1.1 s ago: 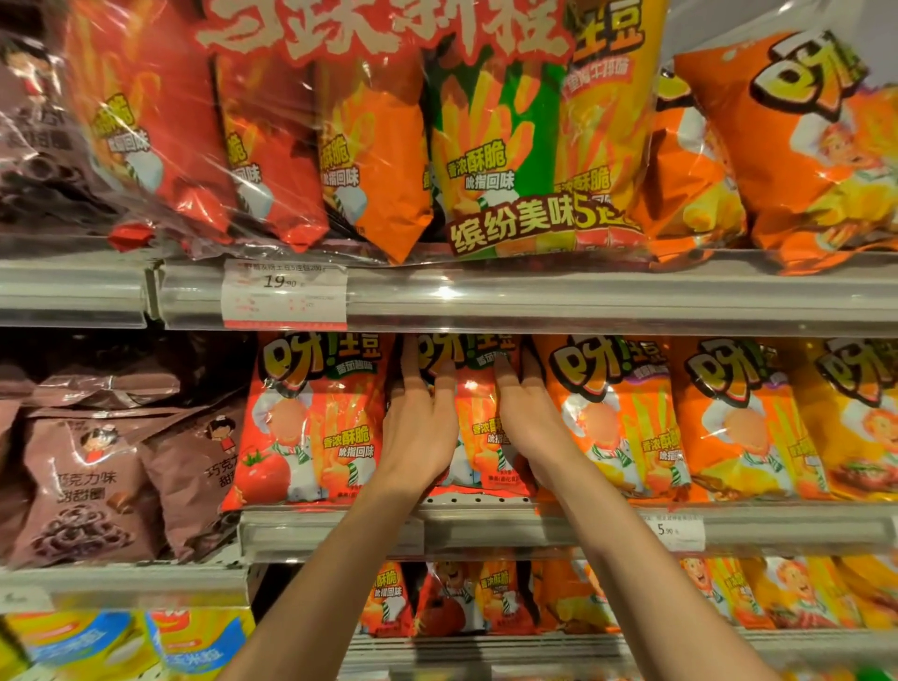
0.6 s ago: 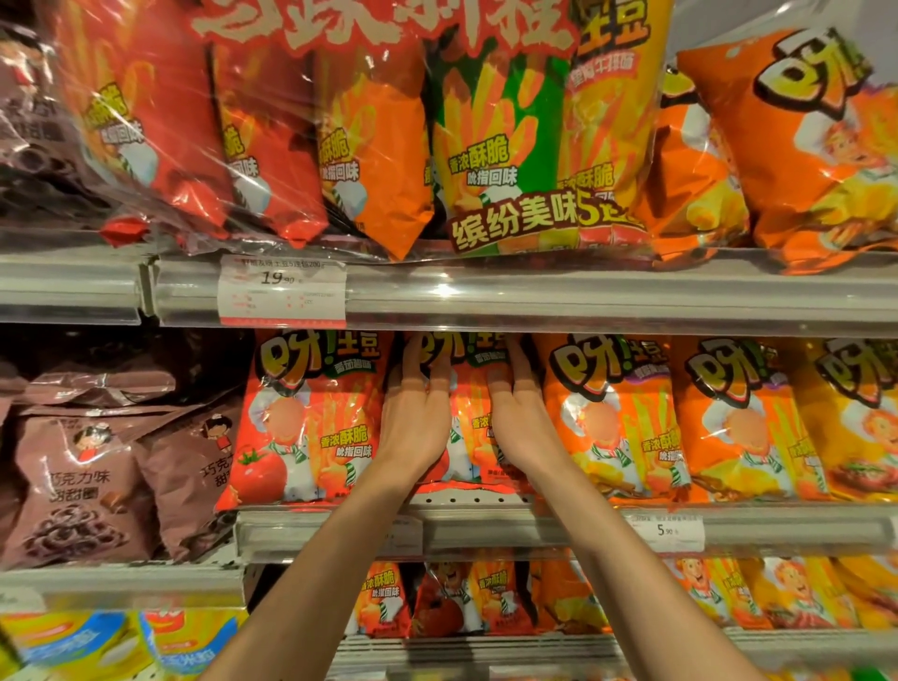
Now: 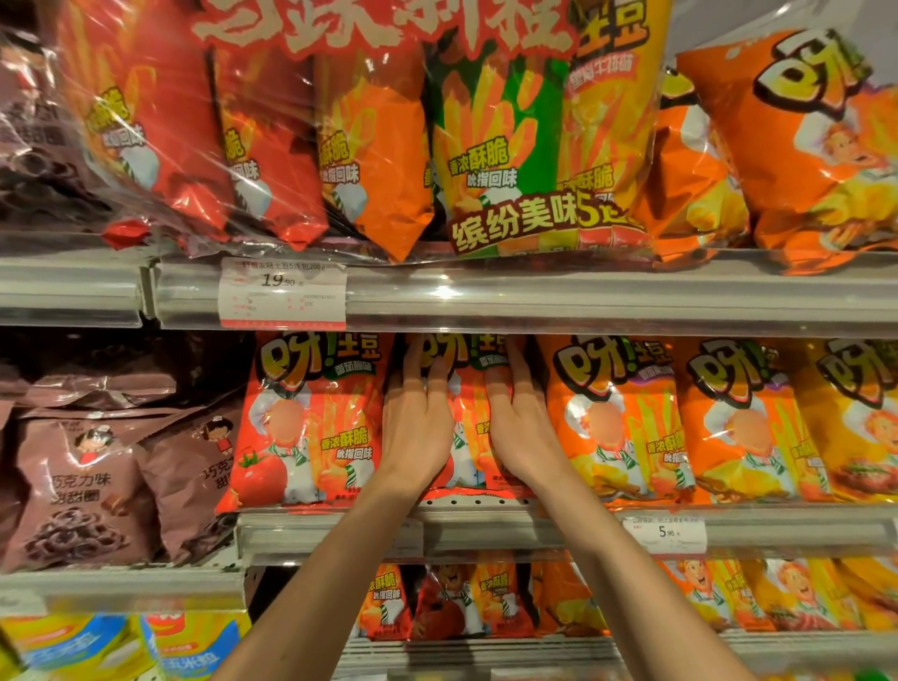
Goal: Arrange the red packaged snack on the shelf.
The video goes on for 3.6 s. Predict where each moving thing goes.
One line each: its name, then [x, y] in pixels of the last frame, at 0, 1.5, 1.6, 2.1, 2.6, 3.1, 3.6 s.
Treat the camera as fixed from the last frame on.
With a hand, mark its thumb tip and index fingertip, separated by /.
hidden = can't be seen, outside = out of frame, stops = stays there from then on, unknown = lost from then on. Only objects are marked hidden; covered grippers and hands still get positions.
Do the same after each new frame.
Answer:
red tomato potato snack bag: [467, 417] [439, 416] stops
left hand: [433, 364]/[427, 338] [219, 448]/[223, 417] [226, 437]/[226, 400] [263, 396]/[253, 353] [259, 380]/[250, 340] [272, 382]/[299, 367] [273, 386]/[271, 347]
right hand: [496, 375]/[511, 338] [408, 466]/[400, 453] [371, 443]/[372, 422] [315, 390]/[389, 360] [319, 385]/[364, 340] [332, 395]/[370, 380] [328, 399]/[363, 359]

